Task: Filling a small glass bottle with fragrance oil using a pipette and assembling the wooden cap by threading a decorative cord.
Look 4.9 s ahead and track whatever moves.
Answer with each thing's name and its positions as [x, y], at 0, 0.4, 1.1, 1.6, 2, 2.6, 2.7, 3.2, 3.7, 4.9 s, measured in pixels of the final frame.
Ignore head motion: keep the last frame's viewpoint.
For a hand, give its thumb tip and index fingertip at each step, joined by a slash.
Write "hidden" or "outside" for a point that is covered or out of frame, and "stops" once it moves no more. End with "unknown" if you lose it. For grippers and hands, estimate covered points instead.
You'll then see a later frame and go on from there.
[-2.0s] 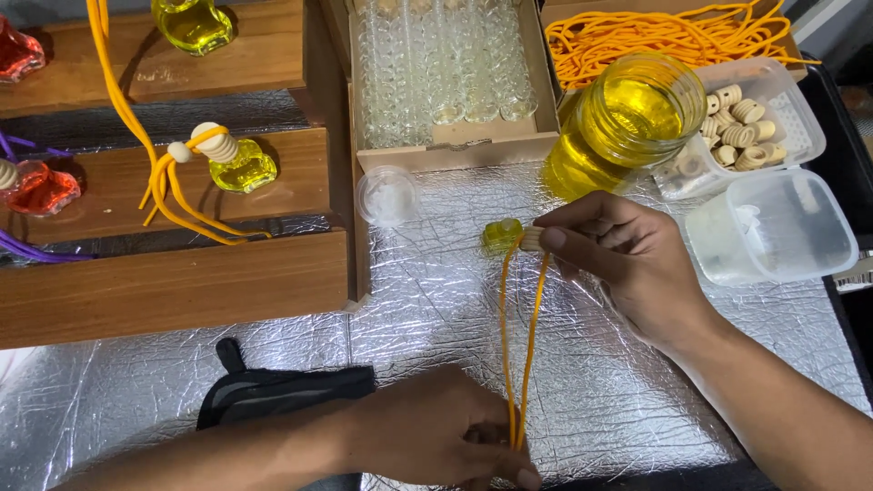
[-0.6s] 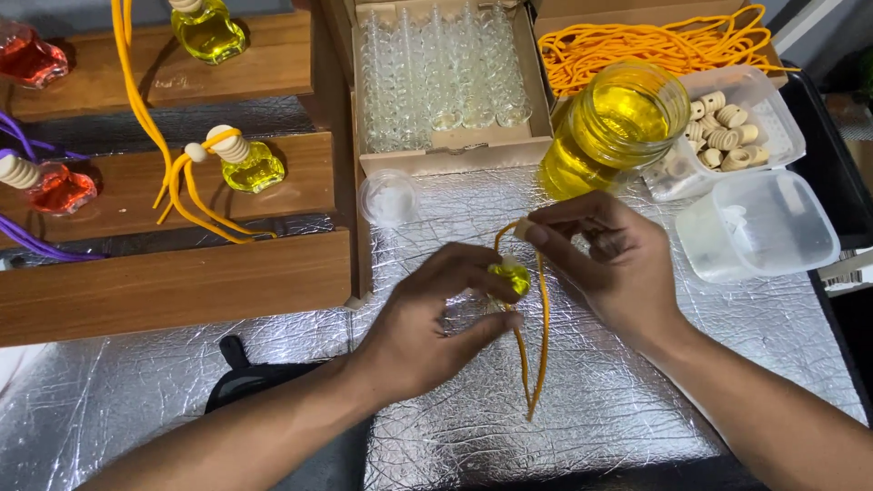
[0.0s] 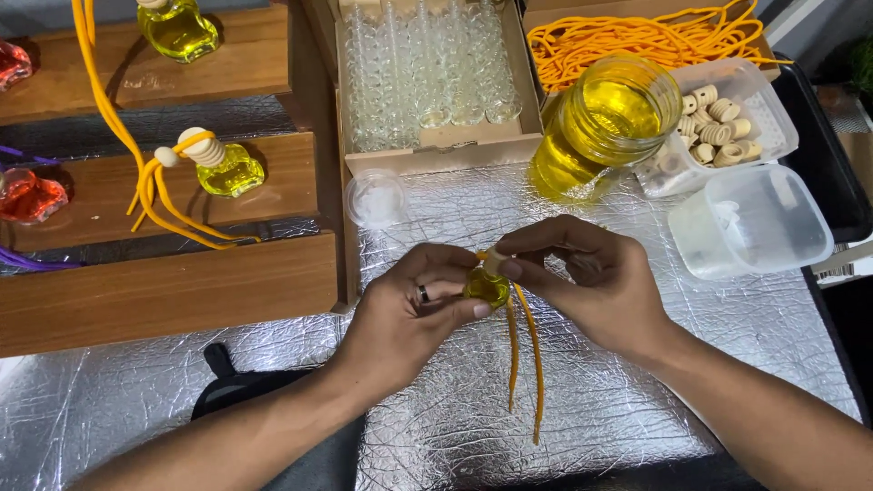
small glass bottle of yellow oil: [487, 286] [483, 287] [482, 293] [475, 302] [485, 302] [488, 296] [489, 299] [480, 304] [478, 305] [469, 314]
ribbed wooden cap: [496, 262] [495, 267] [496, 274] [490, 281] [495, 279] [497, 270] [496, 271] [489, 280] [490, 285] [489, 294]
orange cord: [528, 316] [525, 318] [530, 329] [531, 334] [526, 334] [527, 327] [527, 327] [525, 334] [529, 340] [532, 349]
left hand: [487, 314]/[478, 271] [477, 300]/[495, 287] [490, 329]/[495, 296] [490, 330]/[496, 298] [483, 322]/[493, 282] [483, 322]/[479, 287] [478, 317]/[480, 295] [484, 328]/[477, 284] [488, 328]/[478, 296] [493, 331]/[458, 305]
right hand: [507, 269]/[504, 251] [505, 278]/[495, 249] [501, 288]/[496, 260] [498, 292]/[493, 271] [502, 291]/[495, 265] [503, 282]/[500, 258] [501, 283]/[499, 259] [503, 290]/[488, 262] [499, 297]/[490, 272] [494, 305]/[491, 283]

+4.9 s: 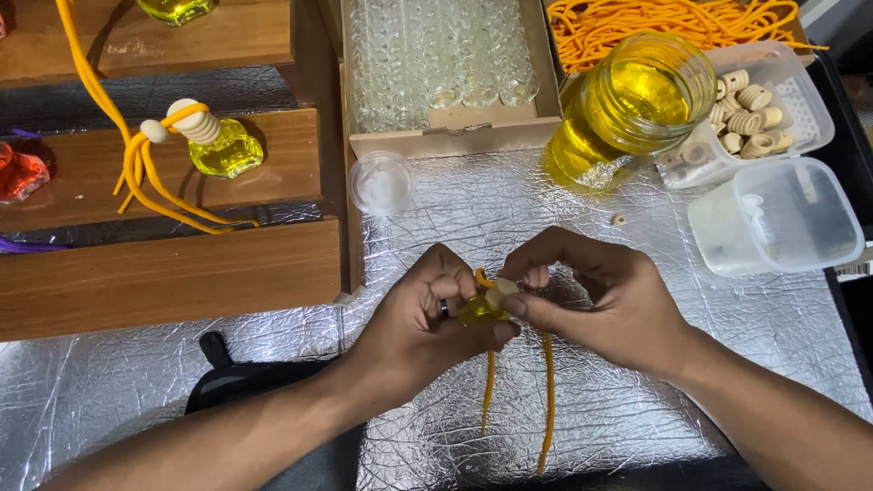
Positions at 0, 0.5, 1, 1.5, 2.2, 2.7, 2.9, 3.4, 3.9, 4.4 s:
small glass bottle of yellow oil: [482, 311] [496, 307] [495, 305] [499, 312] [506, 324] [503, 326] [503, 326] [501, 325] [498, 322] [494, 304]
left hand: [508, 330]/[471, 301] [497, 326]/[481, 281] [497, 314]/[488, 296] [500, 323]/[511, 313] [506, 338]/[493, 338] [508, 342]/[497, 336] [509, 341]/[496, 339] [510, 342]/[494, 337] [508, 342]/[492, 337] [507, 322]/[490, 323]
right hand: [509, 302]/[506, 279] [521, 295]/[513, 273] [520, 291]/[506, 269] [519, 294]/[501, 275] [526, 304]/[511, 294] [524, 307]/[514, 297] [523, 307]/[515, 300] [522, 306]/[521, 304] [521, 308]/[523, 305] [517, 291]/[503, 279]

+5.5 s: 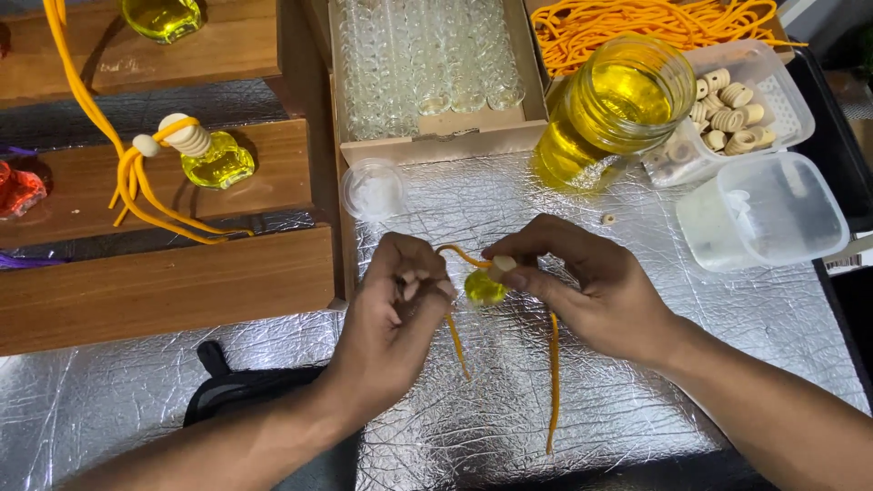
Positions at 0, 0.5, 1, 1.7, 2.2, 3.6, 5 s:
small glass bottle of yellow oil: [484, 286] [491, 310] [487, 307] [494, 316] stops
ribbed wooden cap: [502, 266] [499, 286] [498, 298] stops
orange cord: [554, 333] [555, 342] [467, 272] [532, 309] [535, 307] [514, 321] [506, 337]
left hand: [442, 291]/[441, 276] [467, 301]/[481, 264] [445, 289]/[445, 254] [477, 313]/[483, 289] [463, 291]/[479, 284] [462, 306]/[461, 283] [477, 319]/[485, 302]
right hand: [511, 275]/[497, 252] [504, 298]/[491, 279] [499, 319]/[497, 295] [576, 432]/[573, 423] [552, 439]/[595, 438] [532, 301]/[530, 302] [507, 323]/[507, 318]

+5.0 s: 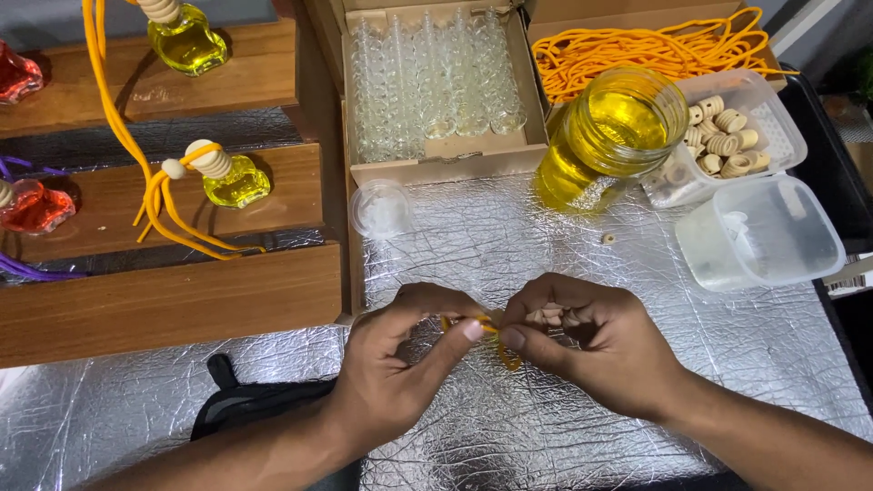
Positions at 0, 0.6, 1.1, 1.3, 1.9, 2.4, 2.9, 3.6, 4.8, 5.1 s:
orange cord: [505, 351] [500, 355] [502, 365] [499, 370] [493, 376] [498, 373] [495, 367] stops
small wooden bead: [607, 239] [607, 239] [607, 239] [607, 239] [607, 239] [607, 239] [607, 239] hidden [521, 320] [513, 332]
left hand: [476, 332]/[484, 316] [484, 339]/[484, 318] [482, 336]/[487, 323] [489, 344]/[495, 331] [493, 353]/[494, 347] [491, 361]/[483, 337] [487, 349]/[488, 340] [475, 325]/[481, 319] [493, 345]/[491, 339] [488, 338]/[492, 334]
right hand: [506, 337]/[506, 332] [499, 337]/[499, 337] [526, 339]/[507, 318] [519, 348]/[508, 327] [513, 354]/[501, 330] [532, 349]/[517, 336] [531, 335]/[524, 324] [596, 229]/[591, 206] [534, 322]/[513, 305] [534, 336]/[516, 316]

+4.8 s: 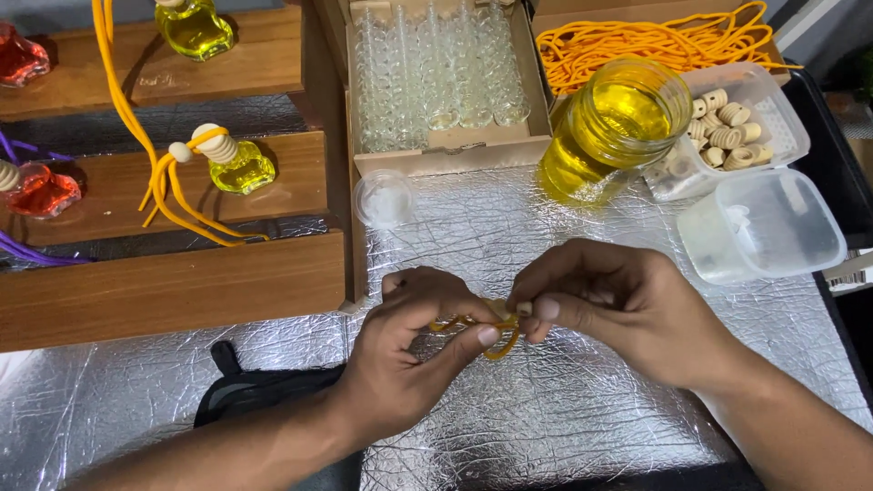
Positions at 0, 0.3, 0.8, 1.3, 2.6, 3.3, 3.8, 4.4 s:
orange cord: [498, 352] [494, 352] [494, 353] [484, 354] [548, 292] [604, 269] [625, 283] [664, 280]
small wooden bead: [524, 310] [514, 320] [509, 315] [498, 328] [508, 317] [514, 310] [509, 309] [504, 308]
left hand: [495, 334]/[494, 328] [491, 326]/[495, 323] [486, 321]/[484, 325] [492, 334]/[491, 328] [508, 329]/[511, 320] [516, 353]/[523, 282] [517, 324]/[522, 314] [519, 351]/[524, 297]
right hand: [537, 311]/[516, 295] [537, 325]/[519, 305] [530, 318]/[514, 302] [518, 344]/[508, 317] [595, 260]/[594, 267] [721, 222]/[707, 224] [758, 250]/[748, 244] [843, 228]/[805, 227]

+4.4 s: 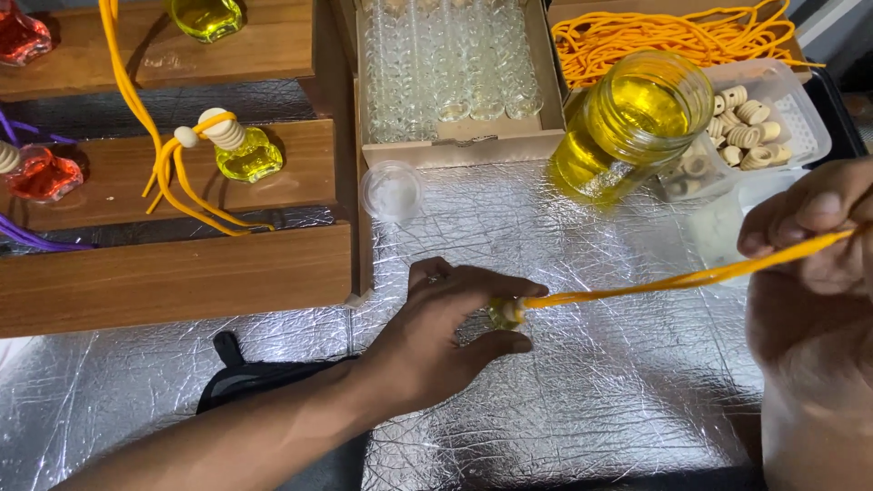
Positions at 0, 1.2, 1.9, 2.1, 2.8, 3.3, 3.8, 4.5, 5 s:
small glass bottle of yellow oil: [502, 316] [470, 303] [472, 285] [467, 295] [468, 296] [465, 297] [466, 297] [466, 302] [471, 296]
ribbed wooden cap: [511, 312] [489, 300] [473, 280] [480, 291] stops
orange cord: [682, 281] [554, 288] [539, 280] [546, 284] [558, 301] [551, 305] [551, 307] [560, 314] [566, 320]
small wooden bead: [518, 306] [503, 293] [493, 278] [503, 287] [509, 288] [504, 291] [511, 296] [506, 300] [510, 303]
left hand: [531, 349]/[538, 295] [510, 328]/[507, 301] [492, 303]/[488, 277] [504, 317]/[497, 282] [501, 308]/[496, 282] [504, 315]/[498, 281] [505, 310]/[499, 286] [506, 318]/[501, 287] [499, 310]/[498, 283]
right hand: outside/[833, 230] [557, 297]/[546, 287] [539, 308]/[537, 273] [534, 303]/[528, 273] [528, 307]/[527, 295] [522, 313]/[512, 290] [523, 315]/[519, 312] [524, 315]/[515, 299] [522, 311]/[531, 336]

